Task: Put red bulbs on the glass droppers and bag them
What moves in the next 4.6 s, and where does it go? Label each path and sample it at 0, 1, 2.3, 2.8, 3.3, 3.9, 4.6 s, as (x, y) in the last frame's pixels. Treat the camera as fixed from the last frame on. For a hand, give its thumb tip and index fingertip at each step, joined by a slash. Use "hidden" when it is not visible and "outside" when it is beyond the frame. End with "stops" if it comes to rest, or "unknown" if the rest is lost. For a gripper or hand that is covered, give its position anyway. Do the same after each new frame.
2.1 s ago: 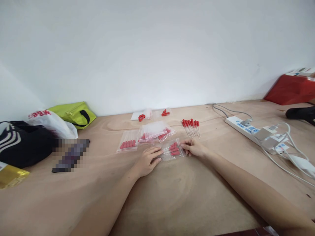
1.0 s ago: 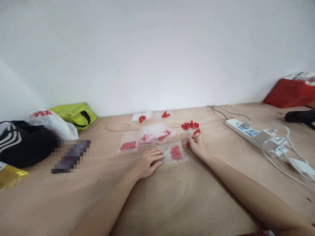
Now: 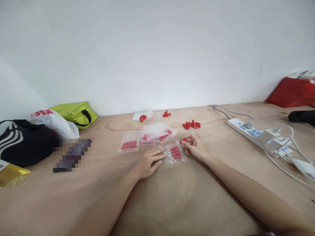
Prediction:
clear zip bag with droppers: (173, 153) (173, 152) (187, 149) (175, 131) stops
clear zip bag: hidden hidden (154, 131) (152, 131) (147, 136) (161, 158) (163, 155)
glass dropper with red bulb: (180, 143) (173, 147) hidden hidden hidden hidden hidden
left hand: (161, 162)/(167, 156) (161, 162)/(167, 157) (153, 148)/(155, 142) (151, 139)/(153, 138) (148, 141)/(150, 141) (162, 170)/(165, 152) (165, 164)/(166, 150)
right hand: (181, 142)/(186, 140) (177, 145)/(177, 146) (190, 138)/(188, 137) (178, 128)/(179, 128) (178, 146)/(180, 147) (175, 157)/(173, 157) (178, 177)/(167, 162)

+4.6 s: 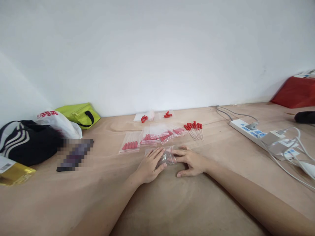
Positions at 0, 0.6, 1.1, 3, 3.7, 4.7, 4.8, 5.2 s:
clear zip bag: (164, 156) (171, 157) (171, 158) (172, 157) stops
glass dropper with red bulb: (188, 130) (188, 130) hidden (173, 158) stops
glass dropper with red bulb: hidden hidden (188, 131) hidden (178, 150) (172, 156) stops
glass dropper with red bulb: hidden hidden hidden (189, 131) (189, 131) (190, 131) (190, 131) (195, 135)
left hand: (166, 165)/(167, 150) (165, 165)/(168, 156) (162, 166)/(167, 157) (162, 167)/(167, 157) (162, 166)/(166, 151) (162, 166)/(169, 160) stops
right hand: (179, 179)/(168, 163) (190, 130)/(190, 129) unknown

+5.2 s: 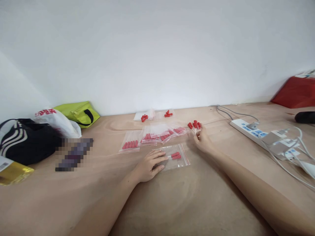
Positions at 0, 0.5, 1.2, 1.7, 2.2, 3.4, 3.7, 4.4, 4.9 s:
glass dropper with red bulb: (196, 134) (192, 140) (177, 151) (172, 153) (172, 153) hidden hidden hidden hidden
glass dropper with red bulb: hidden hidden (193, 129) (193, 129) (192, 129) (185, 146) (178, 152) hidden hidden
glass dropper with red bulb: hidden hidden hidden hidden hidden (192, 129) (192, 129) (190, 128) (197, 140)
right hand: (193, 137)/(198, 123) (187, 141)/(195, 131) (181, 150)/(182, 146) (185, 141)/(185, 141) (194, 132)/(193, 124) (185, 145)/(186, 143) (178, 152)/(180, 152) (192, 130)/(191, 127) (195, 140)/(200, 130)

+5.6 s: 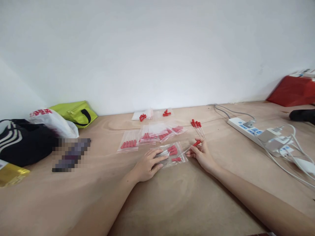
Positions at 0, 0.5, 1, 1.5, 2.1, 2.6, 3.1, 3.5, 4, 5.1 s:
clear zip bag: (172, 155) (172, 155) (171, 156) (172, 155) (177, 156) (183, 126) (181, 129) stops
clear zip bag: hidden hidden (154, 129) (154, 129) (154, 129) (153, 130) (153, 130) (166, 152) (165, 158) (165, 156)
glass dropper with red bulb: (192, 147) (181, 152) (172, 155) hidden hidden hidden hidden hidden hidden hidden
glass dropper with red bulb: hidden hidden hidden hidden hidden hidden (200, 127) (200, 127) (199, 129) (192, 142)
left hand: (161, 164)/(169, 158) (161, 164)/(168, 157) (161, 164)/(169, 158) (161, 165)/(169, 158) (160, 164)/(167, 154) (156, 140)/(158, 133) (155, 139)/(158, 137) (172, 173)/(172, 159) (173, 172)/(172, 164) (172, 166)/(172, 153)
right hand: (190, 145)/(195, 140) (182, 152)/(185, 151) (180, 157)/(181, 157) (179, 148)/(180, 154) (184, 147)/(190, 148) (193, 122)/(197, 125) (192, 130)/(195, 131) (194, 128)/(201, 126) (197, 130)/(196, 131) (191, 141)/(195, 138)

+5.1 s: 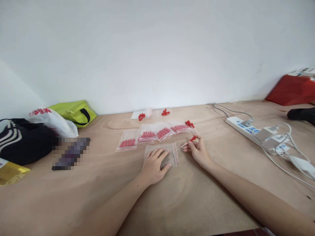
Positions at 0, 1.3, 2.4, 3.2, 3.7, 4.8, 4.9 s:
clear zip bag: (163, 155) (166, 155) (174, 156) stops
glass dropper with red bulb: (190, 142) (172, 158) (177, 161) stops
glass dropper with red bulb: (193, 128) (193, 128) (195, 129) (199, 140) (191, 145) (176, 158) (175, 159)
left hand: (169, 164)/(170, 152) (163, 165)/(168, 156) (163, 167)/(168, 160) (164, 167)/(168, 160) (163, 167)/(166, 155) stops
right hand: (189, 140)/(193, 137) (176, 159)/(178, 157) (196, 130)/(198, 129) (197, 139)/(204, 129) (189, 145)/(194, 140) (181, 158)/(184, 163) (183, 155)/(186, 159)

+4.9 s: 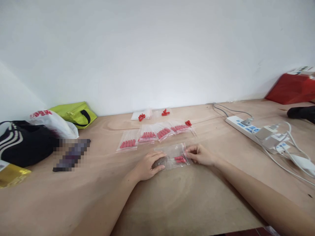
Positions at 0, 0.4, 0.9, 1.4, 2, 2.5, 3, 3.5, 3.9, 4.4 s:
glass dropper with red bulb: (192, 128) (192, 127) (198, 136) (191, 143) (176, 155) stops
glass dropper with red bulb: hidden hidden (191, 127) (191, 127) (191, 127) (191, 126) (192, 127) (197, 138) (204, 137) (192, 143)
right hand: (184, 155)/(186, 159) (191, 128)/(193, 126) (196, 135)/(201, 125) (191, 142)/(194, 139) (183, 151)/(181, 152) (191, 127)/(193, 126) (191, 126)/(193, 124) (194, 137)/(201, 130) (202, 135)/(207, 132) (193, 140)/(194, 139)

